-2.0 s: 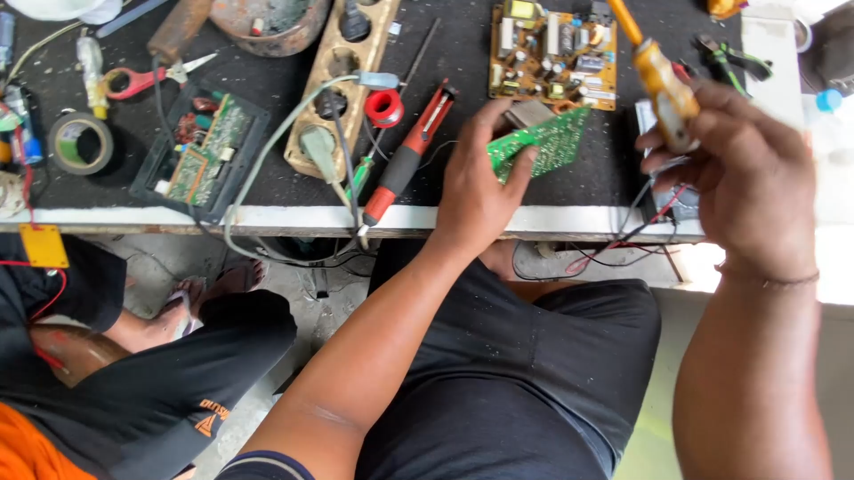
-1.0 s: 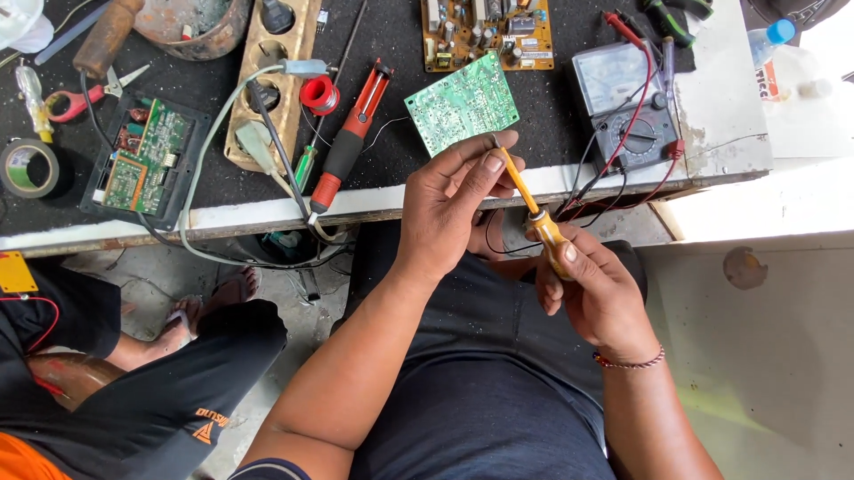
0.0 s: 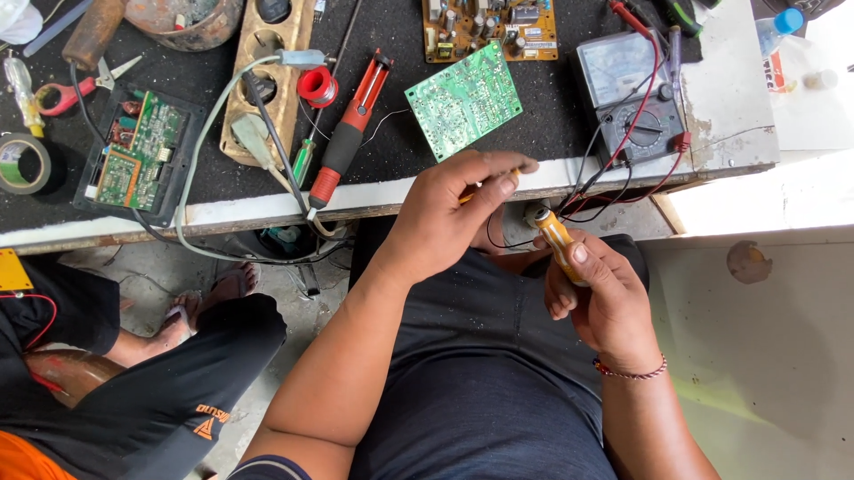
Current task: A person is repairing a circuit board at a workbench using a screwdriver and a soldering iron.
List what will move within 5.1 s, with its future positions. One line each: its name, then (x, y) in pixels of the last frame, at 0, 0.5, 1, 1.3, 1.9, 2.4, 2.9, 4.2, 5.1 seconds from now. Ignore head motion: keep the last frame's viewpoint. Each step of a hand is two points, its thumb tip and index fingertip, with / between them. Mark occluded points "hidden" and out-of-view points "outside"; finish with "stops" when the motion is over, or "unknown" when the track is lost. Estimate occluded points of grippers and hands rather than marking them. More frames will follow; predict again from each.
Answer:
green circuit board with heatsink: (463, 100) (463, 100) (463, 100) (463, 100) (463, 100) (463, 100) (463, 100) (469, 127) (471, 134)
yellow screwdriver handle: (562, 245) (567, 241) (538, 253) (552, 254) (551, 252) (553, 247) (568, 230) (542, 203) (573, 148)
yellow reversible screwdriver shaft: (488, 187) (530, 207) (506, 233) (516, 218) (501, 188) (517, 189) (530, 169) (489, 143) (490, 118)
left hand: (511, 177)/(528, 155) (525, 206)/(542, 192) (500, 234)/(537, 211) (509, 217)/(553, 183) (486, 160)/(510, 157) (518, 173)/(542, 174) (431, 139)/(387, 86) (461, 125)/(452, 97) (466, 123)/(470, 89)
right hand: (574, 249)/(540, 237) (580, 245)/(548, 232) (551, 261)/(529, 257) (566, 259)/(533, 253) (567, 254)/(535, 261) (563, 254)/(536, 234) (569, 237)/(557, 225) (529, 208)/(527, 175) (551, 156)/(563, 129)

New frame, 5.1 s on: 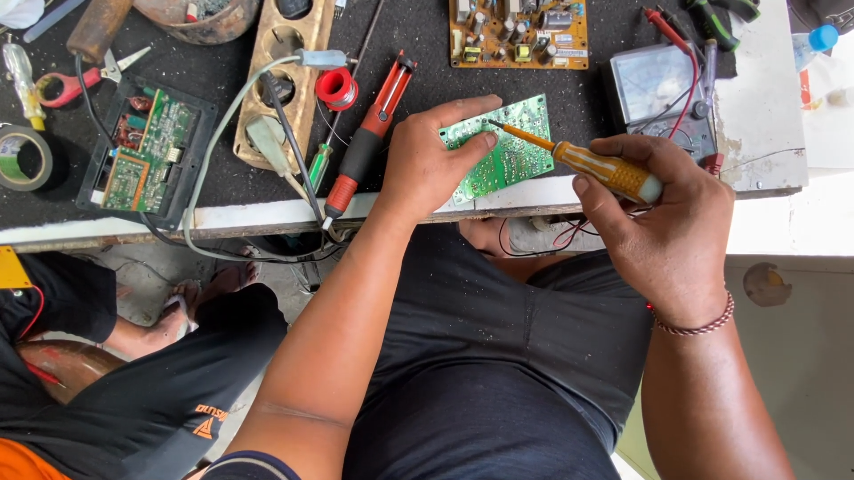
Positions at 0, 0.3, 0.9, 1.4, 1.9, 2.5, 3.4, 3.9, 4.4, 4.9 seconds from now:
yellow screwdriver handle: (608, 172) (605, 168) (586, 138) (582, 96) (560, 119) (561, 84) (537, 120) (565, 117) (551, 115) (528, 139)
yellow reversible screwdriver shaft: (522, 135) (518, 134) (508, 124) (504, 115) (496, 117) (493, 107) (487, 109) (497, 113) (495, 113) (490, 119)
right hand: (584, 178)/(599, 150) (580, 175)/(596, 148) (566, 149)/(588, 120) (549, 85)/(612, 97) (534, 129)/(576, 100) (551, 84)/(547, 33) (534, 134)/(545, 95) (567, 128)/(583, 81) (539, 141)/(569, 81) (527, 159)/(544, 125)

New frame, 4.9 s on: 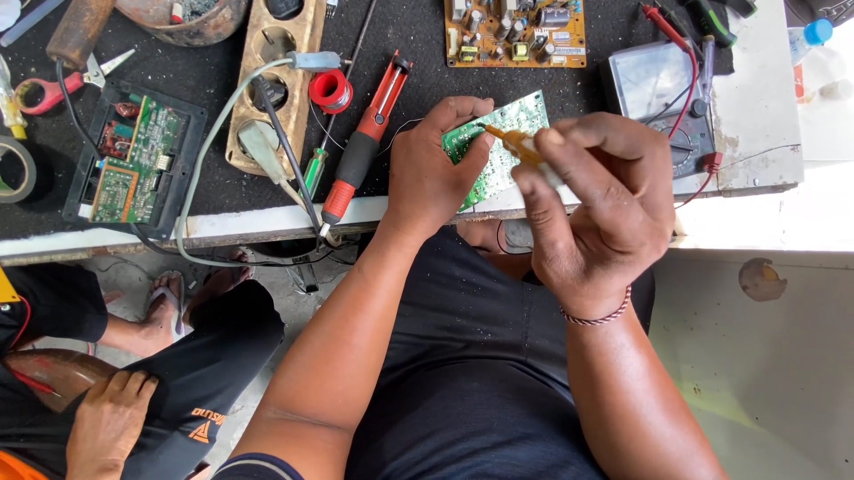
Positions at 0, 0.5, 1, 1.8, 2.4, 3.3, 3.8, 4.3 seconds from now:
yellow screwdriver handle: (531, 151) (556, 136) (568, 116) (563, 136) (571, 136) (574, 137) (596, 128) (576, 146)
yellow reversible screwdriver shaft: (492, 131) (495, 127) (501, 125) (500, 133) (506, 130) stops
right hand: (530, 170)/(548, 137) (569, 168)/(575, 90) (575, 133)/(604, 74) (559, 148)/(590, 90) (562, 150)/(600, 91) (566, 155)/(606, 88) (608, 149)/(670, 86) (558, 159)/(610, 98)

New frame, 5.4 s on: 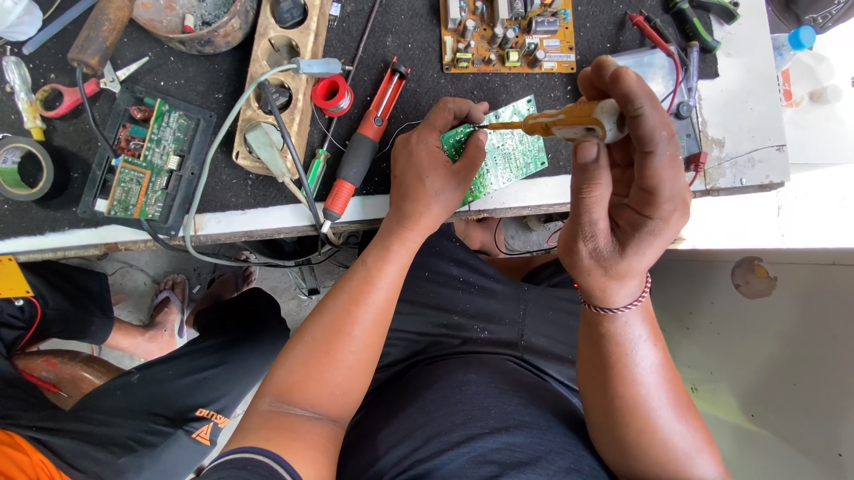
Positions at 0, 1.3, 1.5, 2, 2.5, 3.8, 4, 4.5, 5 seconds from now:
green circuit board with heatsink: (498, 151) (481, 156) (492, 150) (496, 148) (503, 144) stops
yellow screwdriver handle: (576, 121) hidden hidden (629, 62) (650, 107) (611, 112) (608, 103) (598, 108) (600, 92)
yellow reversible screwdriver shaft: (502, 125) hidden hidden (553, 134) (557, 107) (525, 114) stops
left hand: (481, 136)/(480, 114) (462, 112)/(474, 110) (475, 119)/(479, 113) (486, 132)/(484, 114) (485, 134)/(484, 116) (490, 135)/(491, 109) stops
right hand: (595, 143)/(626, 79) (477, 115)/(483, 98) (490, 47)/(497, 31) (623, 34)/outside (656, 82)/(695, 90) (565, 91)/(605, 102) (568, 89)/(603, 92) (582, 129)/(588, 87) (573, 102)/(609, 56)

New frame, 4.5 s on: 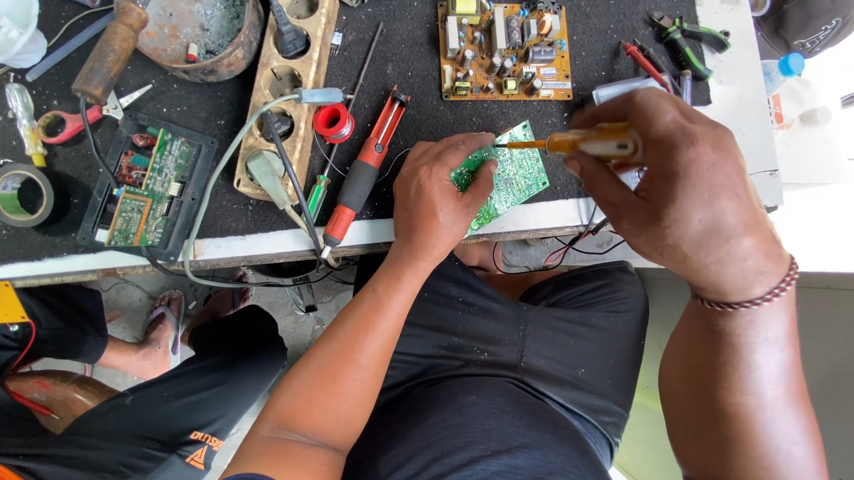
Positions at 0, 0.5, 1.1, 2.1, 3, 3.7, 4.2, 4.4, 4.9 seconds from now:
yellow screwdriver handle: (596, 143) (598, 127) (604, 114) (605, 141) (595, 156) (609, 155) (614, 157) (604, 168) (602, 154)
yellow reversible screwdriver shaft: (520, 145) (523, 142) (527, 137) (528, 142) (525, 148) (535, 150) (543, 152) stops
left hand: (490, 163)/(490, 137) (491, 164)/(490, 139) (491, 164)/(489, 139) (493, 163)/(492, 132) (494, 168)/(496, 137) (493, 152)/(508, 145) (493, 140)/(506, 143) stops
right hand: (581, 162)/(586, 123) (572, 136)/(606, 92) (590, 107)/(617, 79) (600, 152)/(634, 100) (585, 168)/(624, 112) (620, 177)/(644, 114) (614, 181)/(661, 121) (598, 179)/(643, 135) (580, 156)/(627, 106)

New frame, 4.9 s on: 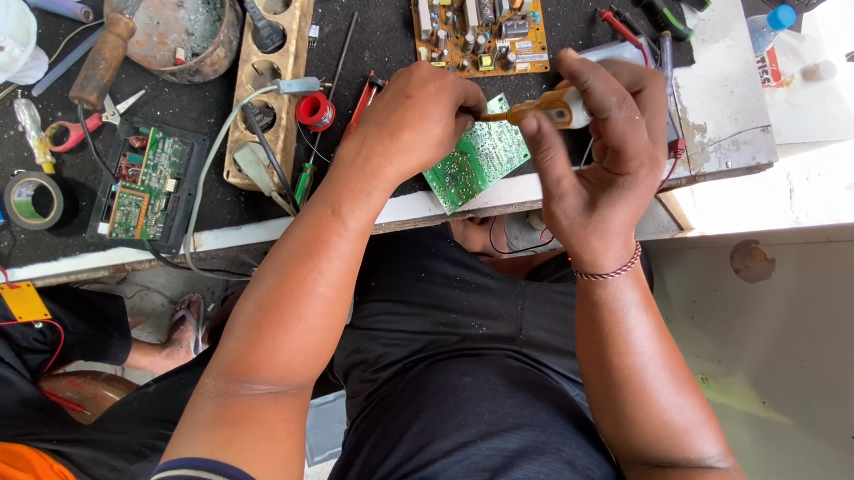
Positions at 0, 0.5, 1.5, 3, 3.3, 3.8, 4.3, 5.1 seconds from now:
green circuit board with heatsink: (476, 156) (477, 156) (477, 157) (470, 152) (476, 151) (491, 154) (477, 159) (477, 177)
yellow screwdriver handle: (551, 109) (557, 117) (557, 121) (662, 133) (575, 156) (575, 165) (553, 175) (539, 190)
yellow reversible screwdriver shaft: (495, 117) (497, 118) (499, 124) (570, 144) (569, 258) (571, 262) (553, 262) hidden
left hand: (469, 119)/(481, 118) (472, 118)/(481, 113) (471, 119)/(478, 118) (442, 38)/(440, 20) (447, 158)/(436, 129) (450, 158)/(458, 134) (443, 178)/(447, 168) (469, 207)/(470, 157)
right hand: (531, 113)/(569, 58) (558, 139)/(574, 74) (544, 139)/(590, 77) (672, 139)/(739, 96) (550, 156)/(563, 108) (532, 156)/(550, 117) (506, 173)/(519, 149) (490, 186)/(503, 152)

